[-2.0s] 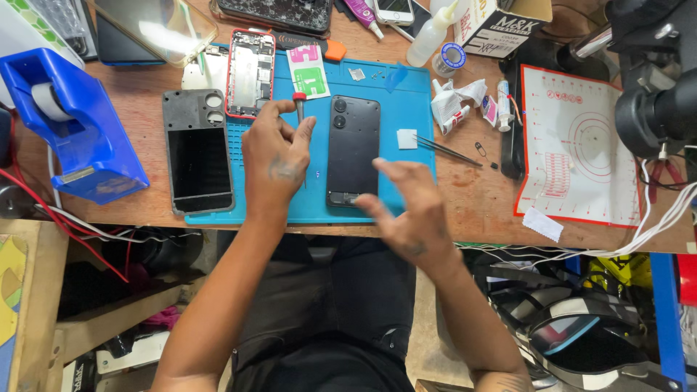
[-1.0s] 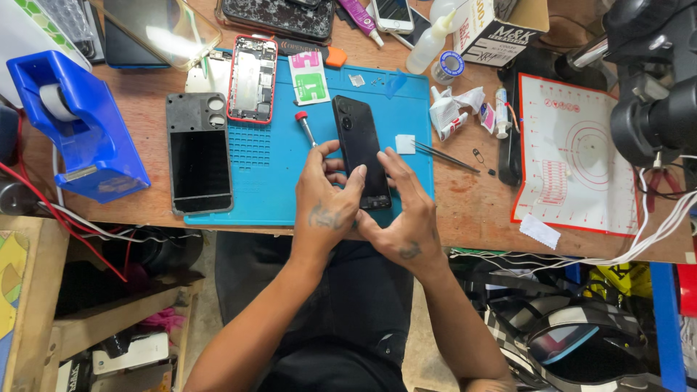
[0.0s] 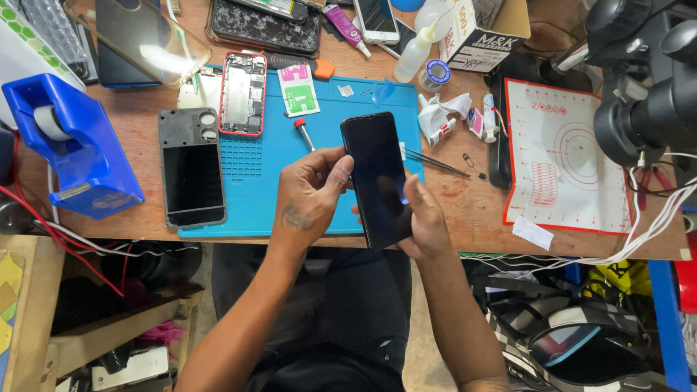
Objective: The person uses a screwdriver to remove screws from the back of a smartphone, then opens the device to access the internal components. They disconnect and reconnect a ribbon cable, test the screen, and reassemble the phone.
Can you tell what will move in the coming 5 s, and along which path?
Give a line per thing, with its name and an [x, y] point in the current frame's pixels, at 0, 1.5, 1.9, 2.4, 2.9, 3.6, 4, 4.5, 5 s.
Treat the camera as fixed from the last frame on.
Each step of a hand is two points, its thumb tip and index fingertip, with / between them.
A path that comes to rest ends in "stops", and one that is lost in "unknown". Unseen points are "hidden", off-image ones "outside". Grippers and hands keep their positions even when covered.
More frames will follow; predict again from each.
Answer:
black smartphone: [379, 180] [374, 187] [373, 188] [369, 188] [373, 187] [321, 184] [319, 186] [320, 182] [312, 181]
metal SIM ejector pin: [468, 160] [468, 160] [468, 160] [468, 160] [468, 160] hidden hidden hidden [303, 179]
left hand: [352, 160]/[357, 151] [348, 176]/[351, 175] [346, 175]/[349, 175] [342, 171]/[345, 171] [360, 186]/[357, 167] [338, 197]/[315, 152] [336, 194]/[308, 157] [339, 187]/[305, 160] [334, 190]/[298, 159]
right hand: [419, 175]/[371, 164] [359, 243]/[394, 145] [359, 244]/[394, 145] [354, 236]/[398, 146] [349, 239]/[398, 145] [474, 158]/[472, 146] [469, 155]/[471, 155] [449, 148]/[452, 136] [311, 188]/[311, 173]

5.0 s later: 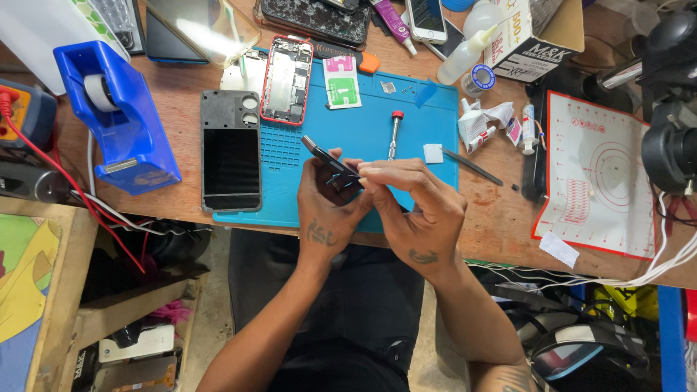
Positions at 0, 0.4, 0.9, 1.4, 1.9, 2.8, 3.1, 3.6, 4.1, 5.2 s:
black smartphone: [354, 176] [353, 175] [350, 173] [352, 176] [351, 179] [417, 170] [413, 171] [416, 173] [428, 172] [482, 163]
small SIM card tray: hidden hidden hidden hidden hidden hidden hidden hidden [361, 171] [405, 89]
metal SIM ejector pin: [358, 174] [353, 174] [342, 178] hidden hidden hidden hidden hidden hidden hidden
left hand: [377, 188]/[339, 153] [378, 192]/[339, 152] [375, 190]/[337, 152] [379, 188]/[337, 146] [350, 178]/[364, 151] [384, 164]/[380, 150] [374, 158]/[377, 158] [383, 157]/[378, 165] [394, 155]/[384, 147] [398, 82]/[393, 83]
right hand: [366, 184]/[370, 170] [355, 180]/[361, 168] [355, 188]/[346, 177] [394, 205]/[407, 207] [463, 178]/[479, 153] [394, 220]/[452, 152] [394, 213]/[457, 153] [399, 217]/[458, 158] [409, 217]/[469, 157] [452, 202]/[520, 157]

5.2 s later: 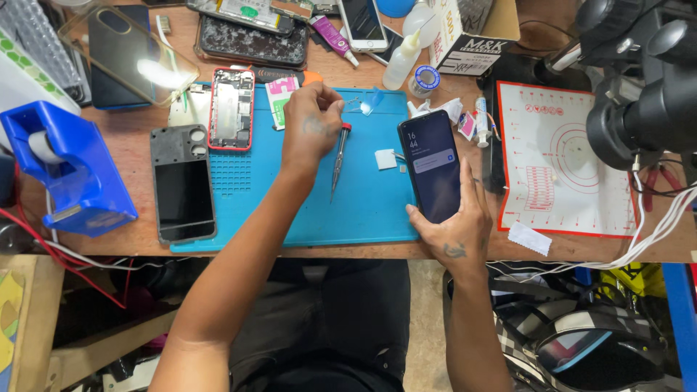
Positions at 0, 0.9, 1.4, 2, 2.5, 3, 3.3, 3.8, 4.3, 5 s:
black smartphone: [432, 167] [458, 169] [454, 173] [440, 180] [389, 204] [369, 216] [365, 220] [358, 222] [363, 215] [350, 221]
tiny white SIM card: [403, 168] hidden hidden [364, 117] [357, 118] stops
left hand: [340, 99]/[337, 100] [405, 168]/[406, 162] [397, 168]/[404, 159] [361, 102]/[363, 93] [363, 195]/[360, 152] [339, 208]/[336, 168] [335, 206]/[334, 172] [313, 197]/[320, 181] [314, 218]/[314, 188] [300, 200]/[316, 189]
right hand: [409, 209]/[468, 156] [423, 207]/[489, 164] [419, 209]/[483, 164] [410, 216]/[468, 170] [366, 253]/[412, 187] [346, 268]/[393, 196] [346, 271]/[389, 198] [343, 272]/[388, 200] [372, 253]/[382, 183] [380, 253]/[358, 189]

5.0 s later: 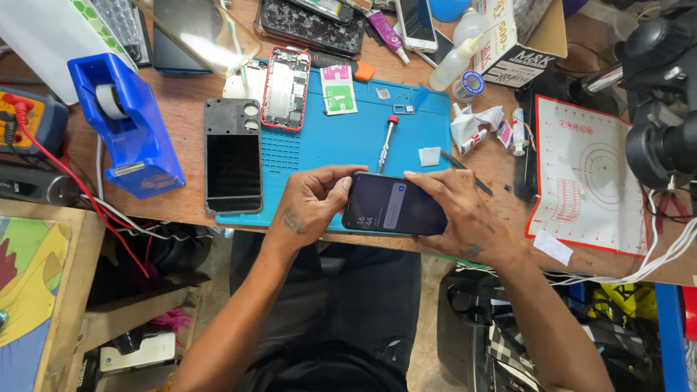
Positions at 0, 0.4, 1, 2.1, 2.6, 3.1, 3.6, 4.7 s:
black smartphone: [395, 205] [402, 203] [386, 148] [395, 164] [393, 165] [391, 165] [387, 170] [371, 180]
left hand: [350, 179]/[364, 171] [353, 195]/[369, 189] [335, 192]/[344, 170] [366, 205]/[366, 197] [364, 201]/[364, 199] [363, 199]/[366, 195] [365, 186]/[366, 152] [333, 150]/[339, 143]
right hand: [418, 241]/[408, 174] [430, 210]/[405, 156] [425, 197]/[416, 139] [382, 212]/[406, 137] [375, 216]/[407, 135] [373, 220]/[408, 136] [365, 221]/[399, 138] [365, 237]/[395, 146]

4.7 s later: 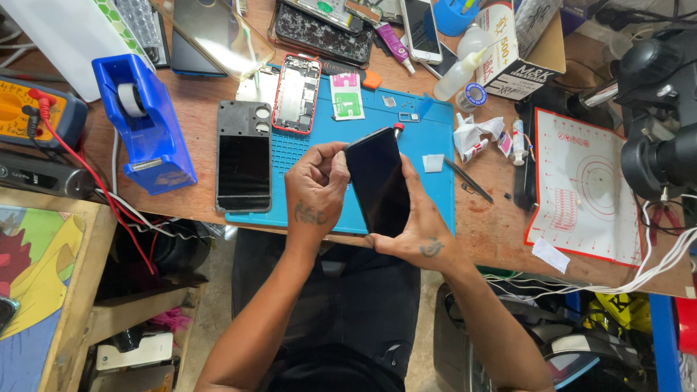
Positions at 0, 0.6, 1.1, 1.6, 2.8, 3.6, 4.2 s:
black smartphone: [379, 184] [394, 190] [388, 202] [391, 193] [384, 134] [407, 148] [412, 155]
left hand: [344, 153]/[350, 148] [350, 181]/[358, 170] [351, 183]/[362, 173] [351, 170]/[359, 182] [346, 188]/[354, 166] [354, 182]/[355, 178] [372, 210]/[378, 183]
right hand: [372, 239]/[402, 152] [406, 235]/[399, 150] [408, 240]/[383, 167] [410, 221]/[376, 160] [403, 186]/[425, 133] [389, 174]/[412, 142] [392, 178]/[410, 146]

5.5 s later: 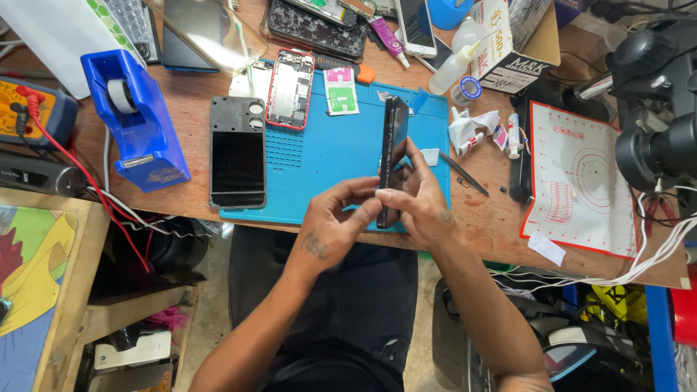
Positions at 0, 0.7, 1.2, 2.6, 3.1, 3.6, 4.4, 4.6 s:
black smartphone: [392, 161] [377, 163] [375, 165] [379, 163] [369, 163] [363, 164] [383, 157] [397, 148]
black phone back cover: hidden [372, 163] [360, 165] [358, 161] [352, 161] [347, 162] [330, 160] [325, 159]
left hand: [376, 206]/[377, 180] [373, 199]/[355, 172] [377, 172]/[351, 144] [379, 167]/[338, 142] [362, 161]/[346, 142] [349, 159]/[342, 144] [326, 154]/[329, 144] [316, 152]/[334, 151]
right hand: [382, 194]/[393, 134] [378, 195]/[366, 149] [385, 188]/[360, 164] [389, 176]/[370, 176] [374, 180]/[358, 158] [377, 181]/[364, 152] [403, 168]/[375, 148] [417, 159]/[391, 141]

